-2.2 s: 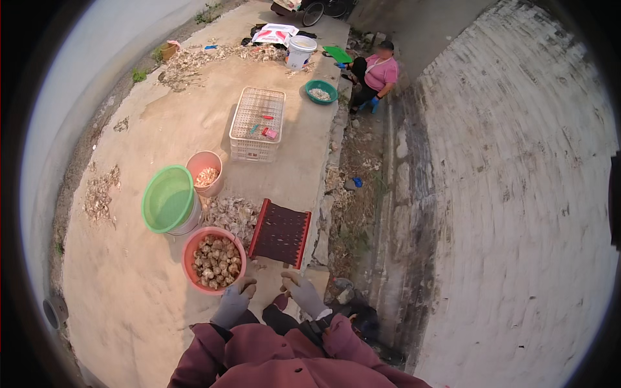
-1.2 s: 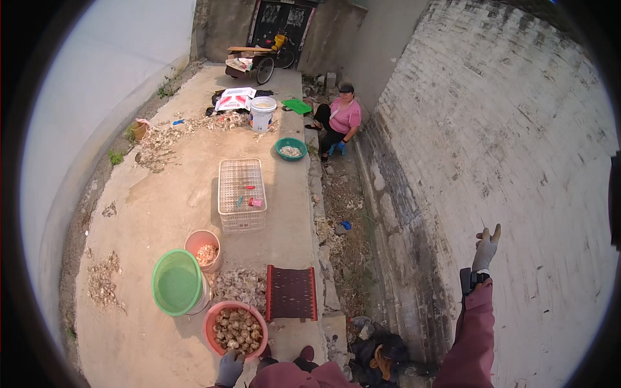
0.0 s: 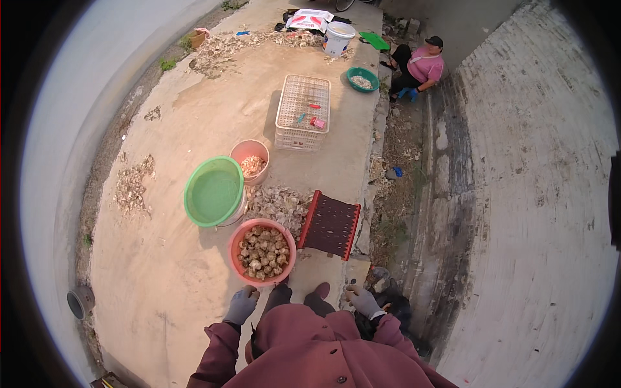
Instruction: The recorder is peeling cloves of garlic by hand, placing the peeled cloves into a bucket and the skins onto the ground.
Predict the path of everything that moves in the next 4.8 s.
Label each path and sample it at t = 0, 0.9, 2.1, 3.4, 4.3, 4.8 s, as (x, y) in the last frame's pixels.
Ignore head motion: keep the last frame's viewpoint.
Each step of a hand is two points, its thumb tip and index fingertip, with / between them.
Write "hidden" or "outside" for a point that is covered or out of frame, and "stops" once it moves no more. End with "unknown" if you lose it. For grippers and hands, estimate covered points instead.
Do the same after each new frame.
left hand: (256, 292)/(254, 292) (273, 312)/(273, 314) (313, 217)/(302, 217) (316, 224)/(308, 224) (315, 230)/(306, 222) (237, 264)/(224, 264)
right hand: (347, 293)/(347, 290) (367, 293)/(363, 294) (349, 230)/(349, 234) (357, 232)/(358, 235) (355, 227)/(365, 224) (305, 220)/(307, 213)

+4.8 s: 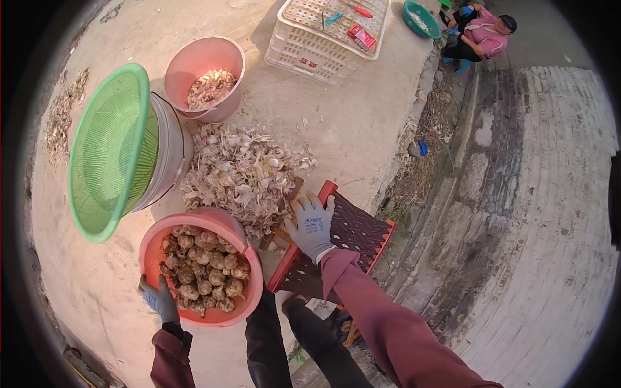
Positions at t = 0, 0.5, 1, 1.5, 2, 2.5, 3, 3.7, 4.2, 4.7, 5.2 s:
green plastic colander: (112, 152) (112, 152) (112, 152) (117, 153) (81, 245) (159, 324) (158, 315) stops
large pink bucket of garlic bulbs: (201, 268) (201, 268) (201, 268) (201, 268) (201, 268) (201, 268) (201, 268) (202, 268) (193, 267) (178, 272) (175, 270)
left hand: (161, 276)/(143, 273) (116, 273)/(119, 265) (83, 240)/(87, 230) (100, 224)/(107, 216) (115, 305)/(109, 298) (181, 348)/(177, 349) (199, 347)/(207, 343) (205, 316)/(213, 310) (182, 312)/(188, 316) (142, 297)/(141, 298) (227, 349)/(223, 341)
right hand: (290, 218)/(296, 204) (291, 217)/(297, 204) (292, 215)/(298, 206) (293, 216)/(299, 206) (293, 216)/(299, 206) (295, 215)/(300, 206) (299, 215)/(303, 205) (297, 213)/(301, 204) (298, 213)/(301, 204) (294, 215)/(297, 201) (299, 331)/(300, 326)

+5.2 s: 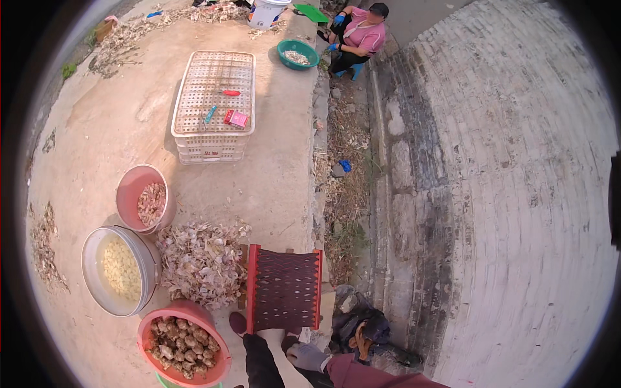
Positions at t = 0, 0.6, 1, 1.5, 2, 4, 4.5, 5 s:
left hand: outside/(241, 386) outside outside outside unknown
right hand: (287, 356)/(288, 353) (326, 362)/(325, 359) (336, 355)/(333, 349) (310, 361)/(308, 356) outside unknown

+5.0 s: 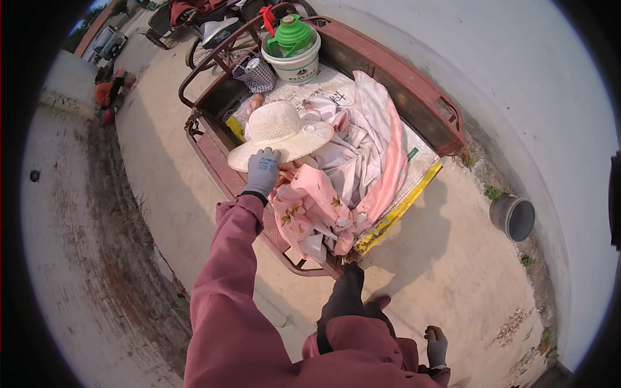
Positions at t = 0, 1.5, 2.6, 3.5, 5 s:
wide-brimmed straw hat: (279, 133) (271, 85) hidden hidden hidden
left hand: (276, 164)/(276, 156) (228, 93)/(239, 78) (324, 218)/(333, 203) (341, 305)/(352, 299) (342, 331)/(348, 326)
right hand: (430, 332)/(427, 329) (337, 343)/(335, 341) (301, 352)/(301, 349) (259, 337)/(261, 332) outside

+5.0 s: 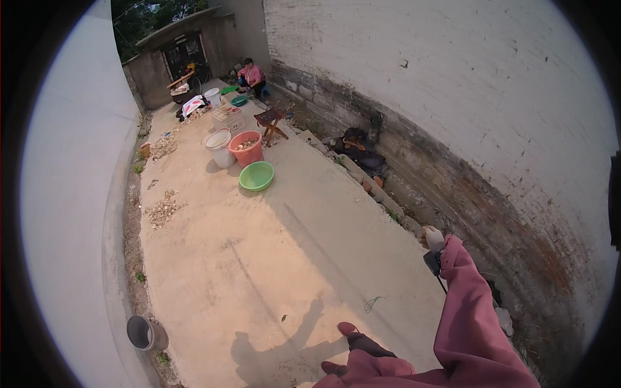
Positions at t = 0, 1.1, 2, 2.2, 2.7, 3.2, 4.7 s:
left hand: (290, 363)/(286, 361) (289, 384)/(288, 383) (290, 324)/(293, 326) (271, 289)/(274, 294) (247, 197)/(247, 201) (259, 192)/(259, 197) (269, 113)/(269, 118)
right hand: (420, 233)/(419, 232) (393, 346)/(396, 347) (356, 257)/(359, 263) (353, 237)/(356, 244) (359, 215)/(361, 222) (333, 154)/(334, 159) (298, 108)/(300, 112)

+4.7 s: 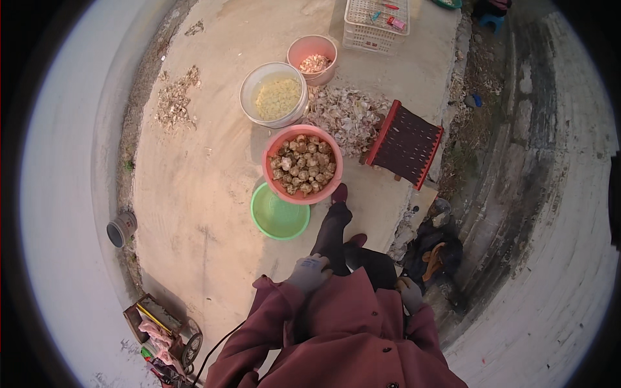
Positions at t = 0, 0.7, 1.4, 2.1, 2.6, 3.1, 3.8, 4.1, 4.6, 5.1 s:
large pink bucket of garlic bulbs: (303, 164) (303, 164) (303, 164) (346, 208) (344, 208) (325, 196) (324, 194) (318, 190) (298, 174) (314, 164)
left hand: (330, 272)/(326, 265) (320, 216)/(312, 224) (307, 196)/(306, 200) (343, 246)/(341, 248) (331, 244)/(327, 244) (290, 200)/(286, 198) (288, 199)/(283, 199) (285, 188)/(281, 188) (251, 177)/(241, 173) (338, 232)/(336, 224)
right hand: (400, 281)/(397, 278) (378, 196)/(379, 193) (342, 159)/(346, 157) (384, 217)/(385, 216) (382, 203)/(385, 201) (350, 235)/(349, 238) (354, 215)/(354, 214) (349, 218)/(348, 218) (327, 194)/(325, 192) (431, 179)/(440, 182)

